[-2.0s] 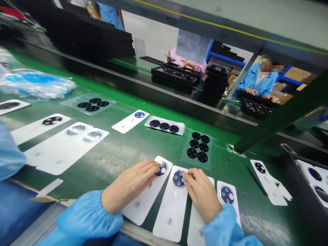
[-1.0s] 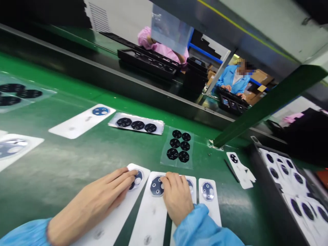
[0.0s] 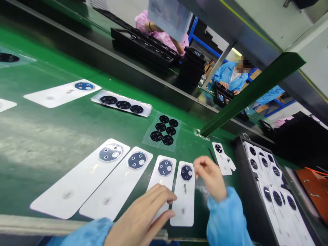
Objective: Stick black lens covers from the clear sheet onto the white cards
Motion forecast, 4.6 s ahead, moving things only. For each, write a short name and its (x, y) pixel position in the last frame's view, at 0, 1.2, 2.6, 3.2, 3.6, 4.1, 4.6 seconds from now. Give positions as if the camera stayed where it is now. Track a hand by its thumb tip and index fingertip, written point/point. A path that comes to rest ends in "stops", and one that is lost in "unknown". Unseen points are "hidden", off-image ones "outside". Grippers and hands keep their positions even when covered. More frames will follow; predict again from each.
small black lens cover piece: hidden (207, 187) (187, 175) stops
left hand: (175, 209)/(177, 206) (193, 196)/(193, 199) (184, 188)/(184, 188) stops
right hand: (194, 164)/(194, 166) (209, 189)/(207, 191) (195, 173)/(188, 176) stops

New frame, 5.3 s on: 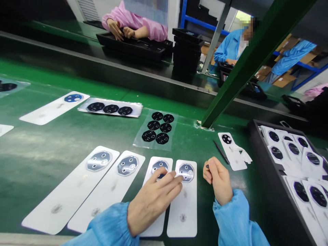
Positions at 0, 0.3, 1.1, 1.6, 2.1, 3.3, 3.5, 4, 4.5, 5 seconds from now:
small black lens cover piece: (208, 167) (204, 161) (183, 171) (183, 170) (181, 170) (182, 171) (181, 171) (219, 165) (199, 191) (181, 178)
left hand: (174, 185)/(180, 188) (172, 180)/(177, 185) (174, 184)/(180, 183) (174, 186)/(179, 185) (173, 186)/(179, 185) (174, 187)/(179, 185) (174, 186)/(178, 186) (172, 187)/(178, 186) (139, 200)/(152, 197) (139, 192)/(148, 192)
right hand: (209, 159)/(208, 171) (203, 163)/(204, 161) (188, 169)/(186, 173) (190, 168)/(183, 172) (190, 169)/(182, 174) (189, 168)/(183, 174) (188, 169)/(182, 175) (220, 158)/(219, 172) (201, 188)/(204, 182) (182, 180)/(182, 179)

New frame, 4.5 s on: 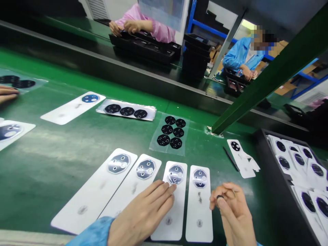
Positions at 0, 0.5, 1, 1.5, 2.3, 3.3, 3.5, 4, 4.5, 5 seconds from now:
small black lens cover piece: (219, 197) (198, 184) (187, 178) (172, 179) (173, 179) (173, 178) (173, 179) (196, 170) (202, 164) (196, 163)
left hand: (166, 204)/(174, 201) (164, 196)/(168, 195) (166, 199)/(171, 193) (167, 201)/(173, 192) (166, 200)/(172, 194) (165, 198)/(172, 194) (164, 198)/(171, 193) (165, 196)/(169, 197) (160, 186)/(166, 188) (161, 187)/(167, 187)
right hand: (222, 194)/(223, 188) (200, 186)/(198, 184) (190, 180)/(187, 181) (182, 178)/(174, 181) (183, 177)/(175, 181) (182, 177)/(175, 182) (182, 175)/(175, 181) (199, 167)/(197, 177) (199, 165)/(201, 162) (196, 166)/(196, 164)

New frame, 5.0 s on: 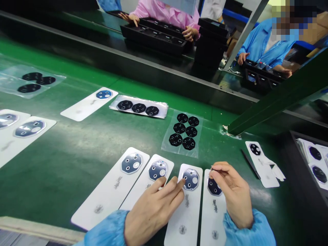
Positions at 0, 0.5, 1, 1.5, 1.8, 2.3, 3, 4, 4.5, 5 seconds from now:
small black lens cover piece: (213, 169) (200, 174) (184, 176) (185, 178) (187, 176) (185, 178) (185, 178) (198, 219) (179, 193) (176, 184)
left hand: (176, 195)/(181, 192) (179, 196)/(184, 192) (177, 197)/(183, 194) (178, 197)/(183, 193) (177, 197)/(183, 193) (178, 197)/(184, 194) (179, 197)/(183, 194) (136, 233)/(149, 213) (137, 203)/(152, 196) (138, 203)/(152, 194)
right hand: (213, 173)/(213, 170) (203, 176)/(201, 176) (192, 177)/(186, 181) (194, 175)/(187, 179) (194, 175)/(186, 180) (193, 175)/(186, 181) (192, 174)/(186, 182) (200, 217)/(200, 218) (177, 195)/(180, 192) (176, 186)/(179, 183)

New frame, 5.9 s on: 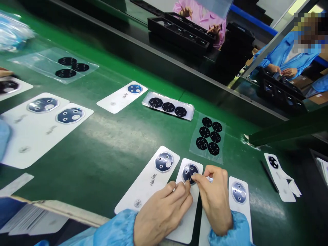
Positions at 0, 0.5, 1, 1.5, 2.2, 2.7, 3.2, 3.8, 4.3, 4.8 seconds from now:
small black lens cover piece: (191, 178) (192, 178) (191, 179) (190, 179) (222, 172) (218, 172) (208, 172) (189, 171) (184, 173) (185, 172)
left hand: (183, 199)/(188, 192) (184, 199)/(188, 194) (184, 199)/(188, 193) (185, 199)/(187, 193) (180, 191)/(183, 188) (179, 188)/(182, 188) (180, 191)/(184, 186) stops
right hand: (200, 180)/(191, 179) (202, 178)/(192, 178) (202, 178)/(191, 180) (200, 178)/(191, 182) (226, 167)/(220, 179) (217, 173)/(219, 173) (209, 176)/(213, 177) (195, 171)/(191, 174) (192, 175)/(184, 177) (194, 172)/(186, 174)

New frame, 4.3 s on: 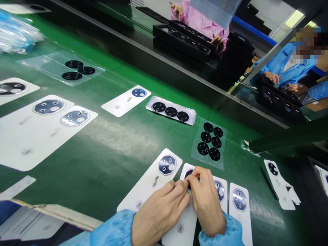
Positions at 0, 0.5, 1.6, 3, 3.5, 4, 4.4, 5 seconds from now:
small black lens cover piece: (187, 178) (187, 177) (188, 176) hidden (192, 198) (185, 180) (184, 181) (163, 178)
left hand: (183, 197)/(186, 193) (181, 197)/(185, 193) (180, 195)/(184, 192) (145, 234)/(155, 217) (150, 201)/(162, 193) (148, 201)/(159, 191) (149, 203)/(160, 193) (152, 205)/(161, 194)

